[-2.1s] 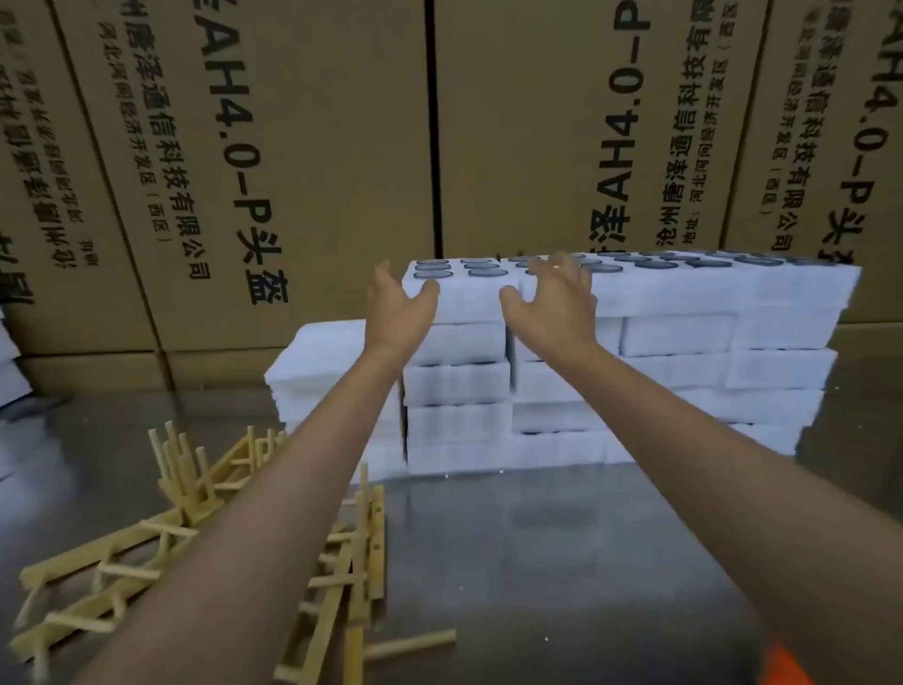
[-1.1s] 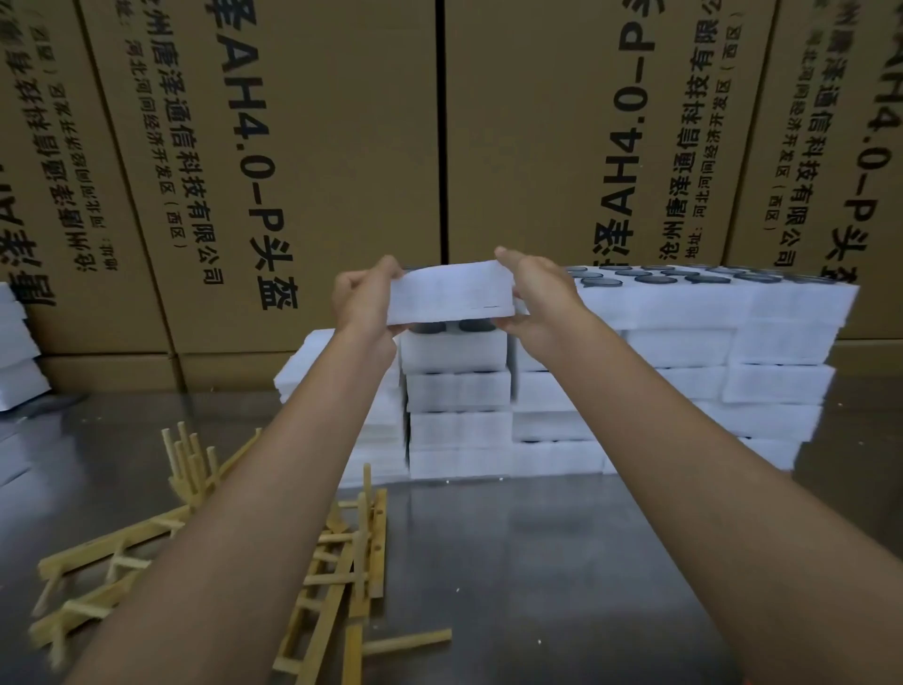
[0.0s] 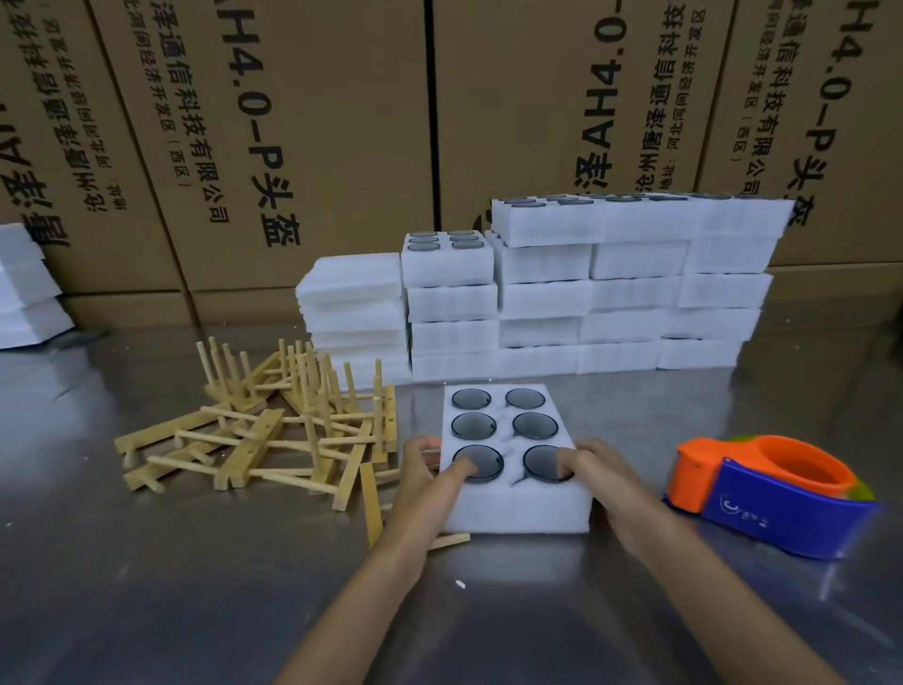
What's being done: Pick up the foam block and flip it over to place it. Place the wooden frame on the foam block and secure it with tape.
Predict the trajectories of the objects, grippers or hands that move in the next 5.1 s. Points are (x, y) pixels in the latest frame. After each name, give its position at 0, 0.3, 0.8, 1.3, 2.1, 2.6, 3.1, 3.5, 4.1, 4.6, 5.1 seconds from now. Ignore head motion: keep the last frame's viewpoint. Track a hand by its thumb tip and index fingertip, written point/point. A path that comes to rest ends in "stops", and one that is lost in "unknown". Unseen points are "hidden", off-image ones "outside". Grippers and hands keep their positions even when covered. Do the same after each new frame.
thin white foam sheet: (351, 275) (351, 275) (364, 268) (358, 245) (513, 416) (508, 417) (516, 417) stops
wooden frame with three pegs: (384, 511) (384, 511) (384, 511) (384, 511) (384, 511) (384, 511) (378, 484) (373, 466) (503, 405) stops
left hand: (470, 457)/(449, 439) (456, 443)/(439, 435) (354, 282)/(339, 254) (322, 260)/(326, 254) (499, 496)/(518, 452) (514, 479)/(522, 441) (399, 526)/(407, 499) (371, 497)/(375, 497) (518, 428)/(521, 433) (516, 429)/(517, 433) (506, 441)/(512, 425)
right hand: (555, 472)/(550, 462) (541, 459)/(538, 447) (551, 444)/(543, 431) (545, 442)/(543, 425) (587, 420)/(566, 427) (559, 433)/(558, 415) (545, 445)/(551, 416) (545, 443)/(552, 414) (544, 446)/(551, 417) (541, 446)/(553, 420) (771, 458)/(795, 497)

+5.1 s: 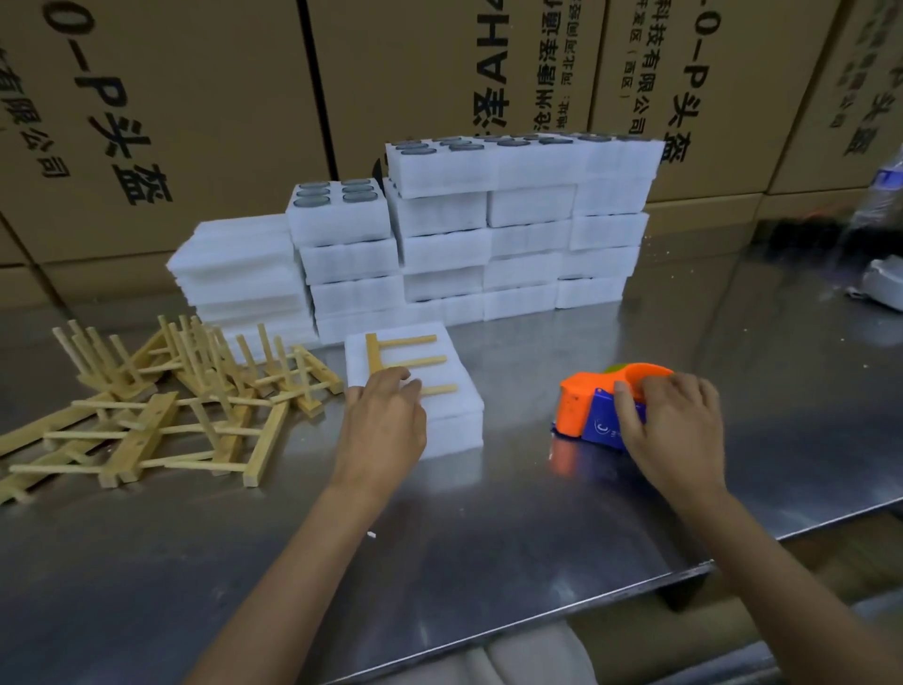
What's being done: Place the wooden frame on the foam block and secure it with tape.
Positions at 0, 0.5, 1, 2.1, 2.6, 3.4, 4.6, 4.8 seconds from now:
orange and blue tape dispenser: (628, 407) (566, 327) (495, 323) (485, 329) (500, 331) (481, 317) (562, 305) (548, 306)
left hand: (407, 398)/(414, 381) (396, 319)/(416, 314) (412, 289)/(425, 290) (373, 291)/(402, 321) (405, 306)/(417, 303) (383, 261)/(392, 293) (281, 321)/(286, 330) (286, 334)/(287, 344)
right hand: (631, 384)/(649, 413) (587, 277)/(604, 320) (508, 267)/(516, 308) (482, 266)/(505, 304) (510, 272)/(529, 309) (464, 235)/(488, 272) (505, 241)/(551, 268) (492, 248)/(534, 271)

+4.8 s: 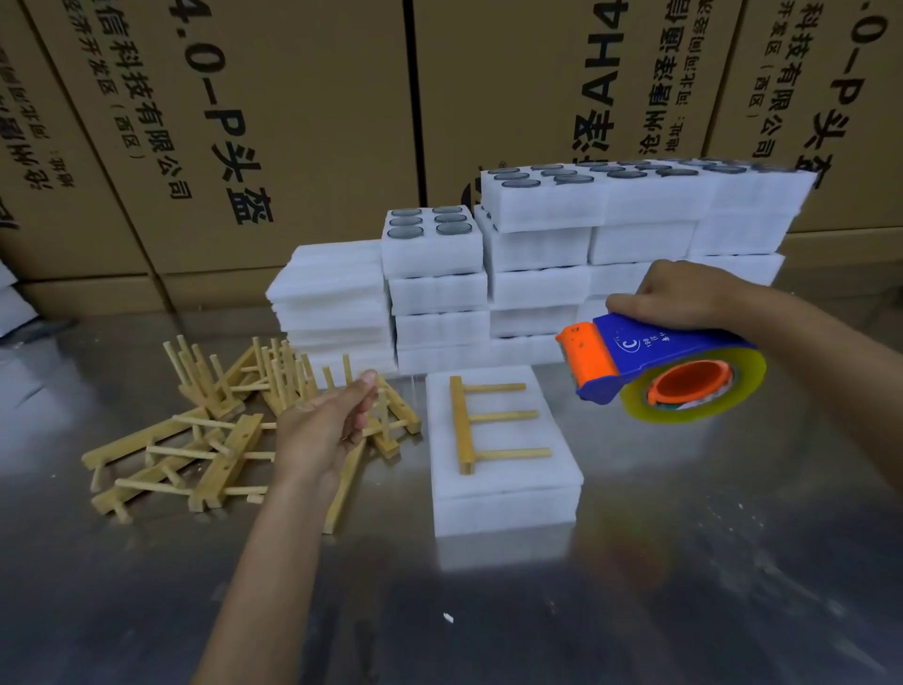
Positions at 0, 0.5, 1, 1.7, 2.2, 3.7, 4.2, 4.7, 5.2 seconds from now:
orange and blue tape dispenser: (660, 363) (626, 376) (622, 396) (622, 400) (623, 399) (685, 413) (615, 423) (604, 418) (599, 400)
left hand: (375, 379)/(374, 388) (375, 404)/(378, 424) (408, 432)/(408, 459) (428, 440)/(429, 432) (397, 399)/(409, 403) (522, 399)/(512, 365) stops
right hand: (603, 296)/(652, 327) (574, 321)/(613, 340) (577, 344)/(615, 367) (575, 346)/(611, 371) (575, 346)/(614, 364) (627, 363)/(664, 376) (567, 376)/(591, 374) (555, 380)/(564, 372) (543, 376)/(546, 365)

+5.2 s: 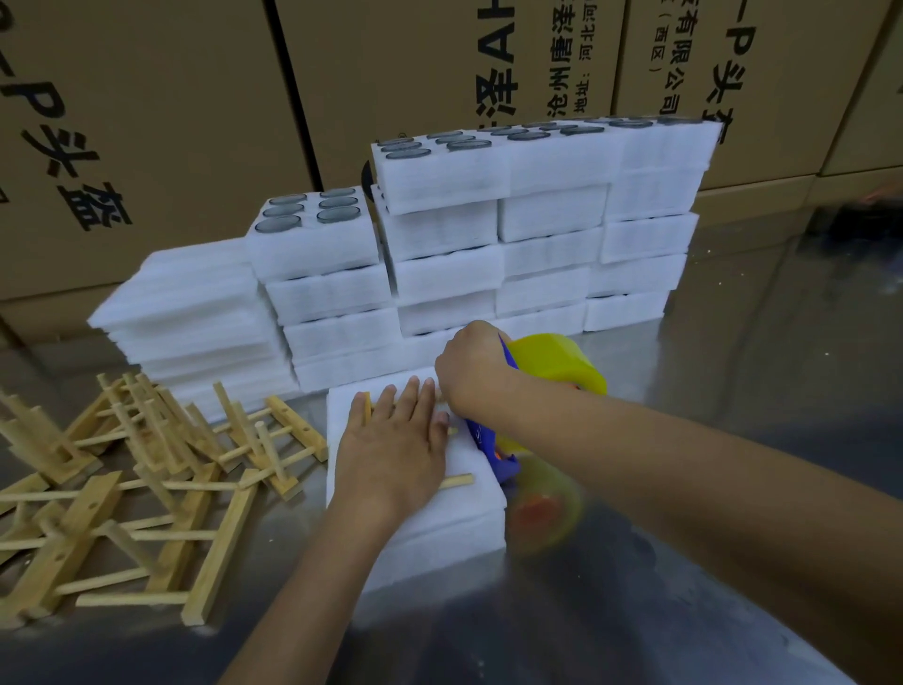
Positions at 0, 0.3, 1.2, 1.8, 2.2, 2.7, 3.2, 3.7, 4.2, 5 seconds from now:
white foam block with six glass cups: (437, 534) (437, 534) (437, 534) (437, 534) (437, 534) (437, 534) (437, 534) (421, 528) (422, 527) (358, 573)
thin white foam sheet: (413, 449) (413, 449) (413, 449) (413, 449) (413, 449) (413, 449) (413, 449) (411, 451) (411, 449) (344, 464)
wooden frame with three pegs: (397, 438) (397, 438) (397, 438) (397, 438) (397, 438) (397, 438) (397, 438) (392, 443) (392, 444) (305, 470)
orange and blue tape dispenser: (522, 398) (520, 393) (594, 410) (553, 416) (550, 410) (632, 362) (644, 410) (629, 406) stops
left hand: (439, 410)/(429, 370) (439, 410)/(429, 371) (463, 395)/(456, 378) (481, 409)/(477, 417) (478, 395)/(484, 414) (464, 371)/(475, 342) (401, 417)/(389, 384) (387, 412)/(355, 384) (343, 453)/(337, 442) (218, 517)/(218, 464)
right hand: (461, 378)/(464, 363) (456, 385)/(462, 361) (542, 355)/(570, 352) (505, 363)/(518, 366) (502, 362)/(507, 355) (635, 300)/(665, 357) (571, 377)/(592, 359) (448, 441)/(435, 412) (455, 445)/(431, 438) (387, 511)/(399, 443)

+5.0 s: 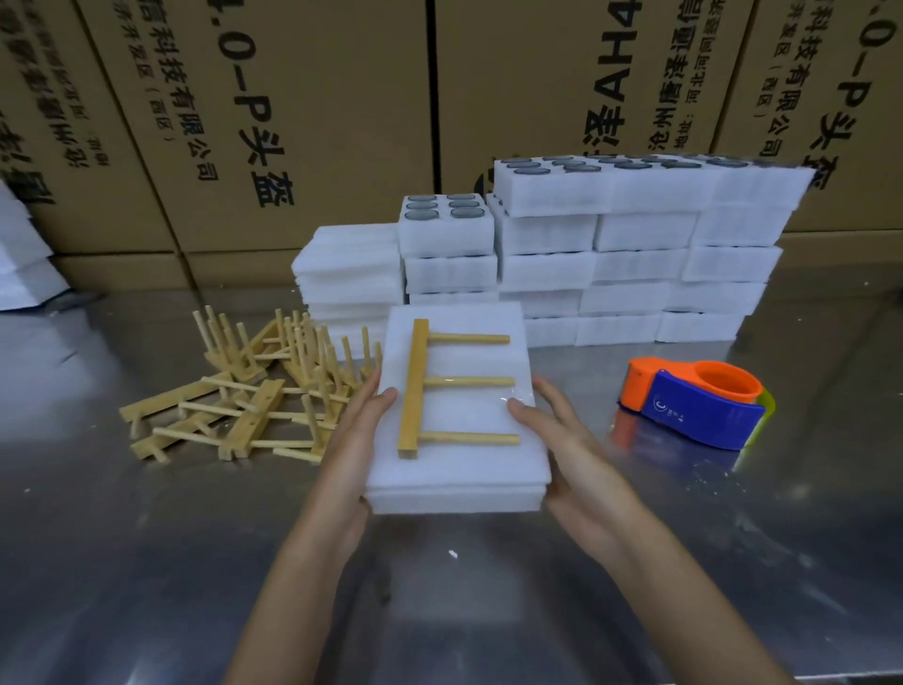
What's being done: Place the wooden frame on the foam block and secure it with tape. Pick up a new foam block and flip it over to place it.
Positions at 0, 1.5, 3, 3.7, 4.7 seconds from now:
white foam block with six glass cups: (457, 473) (109, 592) (111, 499) stops
thin white foam sheet: (457, 393) (82, 530) (123, 447) stops
wooden frame with three pegs: (439, 384) (63, 505) (95, 443) stops
white foam block with six glass cups: (446, 226) (446, 226) (446, 226) (448, 220) (511, 416)
left hand: (397, 390)/(391, 364) (96, 467)/(71, 484) (388, 295)/(372, 261) (428, 247)/(417, 219) (492, 470)/(477, 427)
right hand: (508, 405)/(515, 370) (99, 567)/(192, 483) (454, 326)/(449, 318) (486, 228)/(485, 230) (535, 415)/(549, 412)

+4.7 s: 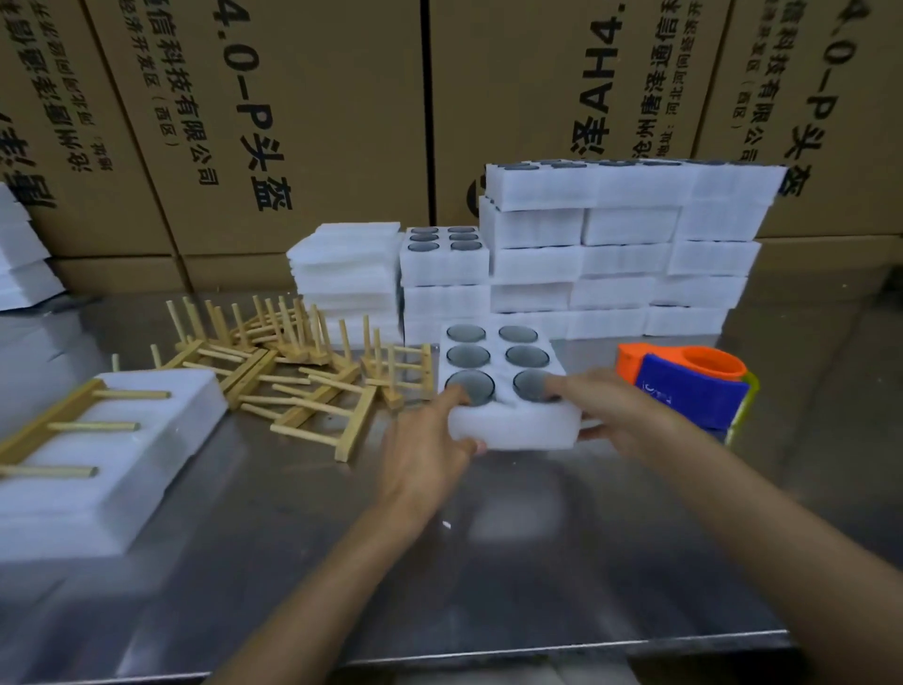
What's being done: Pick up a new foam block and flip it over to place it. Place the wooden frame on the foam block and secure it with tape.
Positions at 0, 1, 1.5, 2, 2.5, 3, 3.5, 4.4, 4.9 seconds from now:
white foam block with six glass cups: (504, 384) (511, 409) (514, 457) stops
thin white foam sheet: (346, 240) (346, 240) (361, 227) (475, 284) (516, 399) (510, 404) stops
wooden frame with three pegs: (416, 370) (416, 370) (416, 370) (416, 370) (416, 370) (416, 370) (414, 360) (505, 333) (488, 365)
left hand: (485, 442)/(471, 400) (371, 311)/(364, 289) (334, 245)/(348, 231) (473, 333)/(475, 309) (479, 398)/(457, 371) (445, 380)/(442, 364) (426, 388)/(426, 386) (482, 366)/(491, 343) (477, 371)/(470, 368)
right hand: (527, 389)/(541, 390) (504, 382)/(508, 357) (490, 340)/(491, 326) (518, 274)/(516, 273) (565, 394)/(564, 377) (491, 387)/(481, 365) (492, 387)/(481, 364) (535, 336)/(534, 326) (535, 362)/(521, 356)

